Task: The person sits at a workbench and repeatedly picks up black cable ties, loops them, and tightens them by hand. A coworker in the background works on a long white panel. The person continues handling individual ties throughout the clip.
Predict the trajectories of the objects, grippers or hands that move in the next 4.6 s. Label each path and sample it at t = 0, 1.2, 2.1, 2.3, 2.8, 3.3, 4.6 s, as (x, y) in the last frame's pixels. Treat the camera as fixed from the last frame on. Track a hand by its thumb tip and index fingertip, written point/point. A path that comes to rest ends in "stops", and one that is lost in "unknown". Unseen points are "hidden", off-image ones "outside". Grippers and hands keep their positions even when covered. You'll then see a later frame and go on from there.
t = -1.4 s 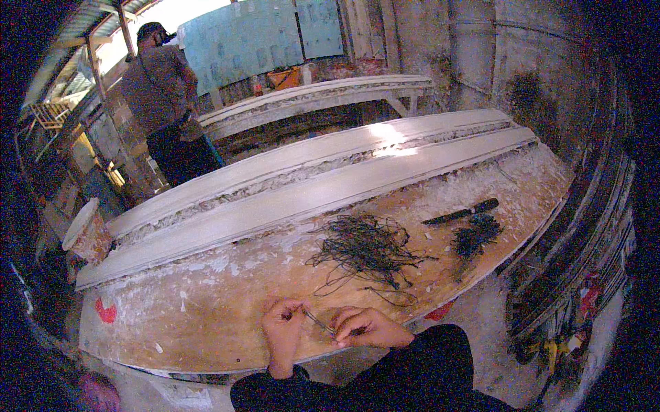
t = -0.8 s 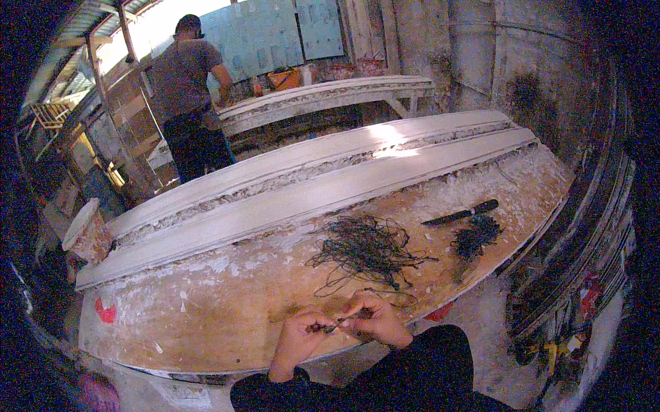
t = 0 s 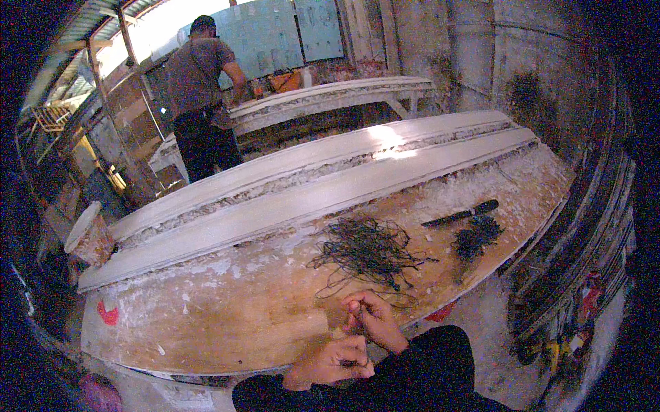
bunch of looped black ties: (361, 328) (300, 324) (372, 291) (373, 293) (372, 293) (368, 292) (298, 312)
left hand: (370, 374)/(370, 369) (274, 303)/(268, 312) (223, 367)/(228, 366) (225, 368)/(231, 366) (232, 367)/(241, 364) (266, 354)/(278, 351) (289, 299)/(292, 302)
right hand: (349, 305)/(343, 303) (326, 349)/(331, 344) (374, 297)/(379, 301) (376, 296)/(379, 299) (374, 295)/(377, 298) (371, 297)/(372, 295) (330, 335)/(330, 327)

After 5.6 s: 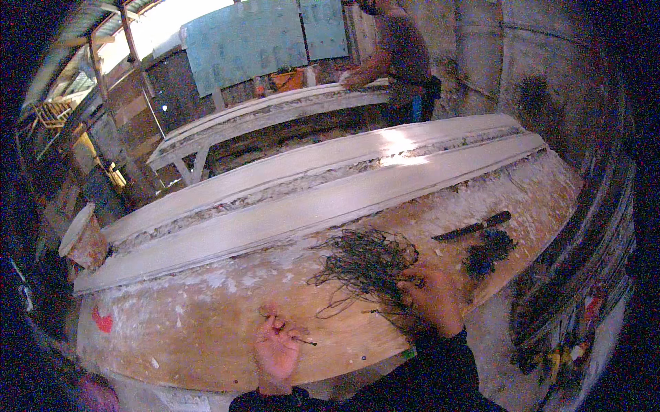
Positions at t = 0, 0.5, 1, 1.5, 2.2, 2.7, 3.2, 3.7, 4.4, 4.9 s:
bunch of looped black ties: (286, 331) (301, 327) (305, 326) (288, 328) (288, 330) (303, 330) (299, 324) (295, 328) (275, 329) (295, 329)
left hand: (268, 320)/(273, 307) (282, 317)/(295, 302) (288, 319)/(305, 305) (268, 315)/(279, 310) (267, 315)/(277, 310) (290, 315)/(308, 302) (288, 316)/(306, 301) (281, 317)/(297, 311) (264, 316)/(273, 314) (284, 315)/(298, 306)
right hand: (403, 286)/(406, 275) (327, 335)/(314, 318) (317, 338)/(317, 332) (377, 291)/(379, 282) (392, 278)/(397, 276) (327, 322)/(326, 316) (316, 340)/(319, 331) (314, 346)/(315, 335) (342, 314)/(341, 305) (323, 344)/(313, 336)

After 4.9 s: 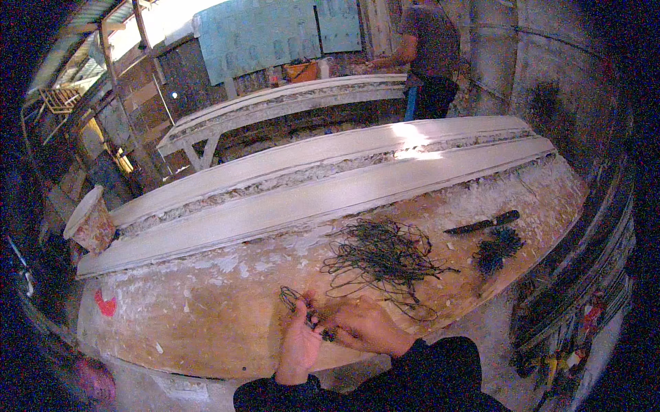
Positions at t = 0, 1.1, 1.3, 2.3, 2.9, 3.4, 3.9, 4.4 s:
bunch of looped black ties: (308, 315) (296, 317) (305, 316) (294, 317) (295, 317) (309, 314) stops
left hand: (299, 301)/(312, 293) (282, 301)/(292, 299) (296, 302)/(308, 299) (279, 300)/(289, 302) (282, 299)/(292, 299) (317, 306)/(318, 297) (309, 304)/(309, 293) (301, 304)/(309, 294)
right hand: (336, 331)/(327, 322) (405, 285)/(396, 271) (375, 309)/(362, 295) (389, 290)/(390, 279) (403, 272)/(406, 263) (359, 303)/(360, 292) (348, 312)/(351, 299) (334, 333)/(329, 323)

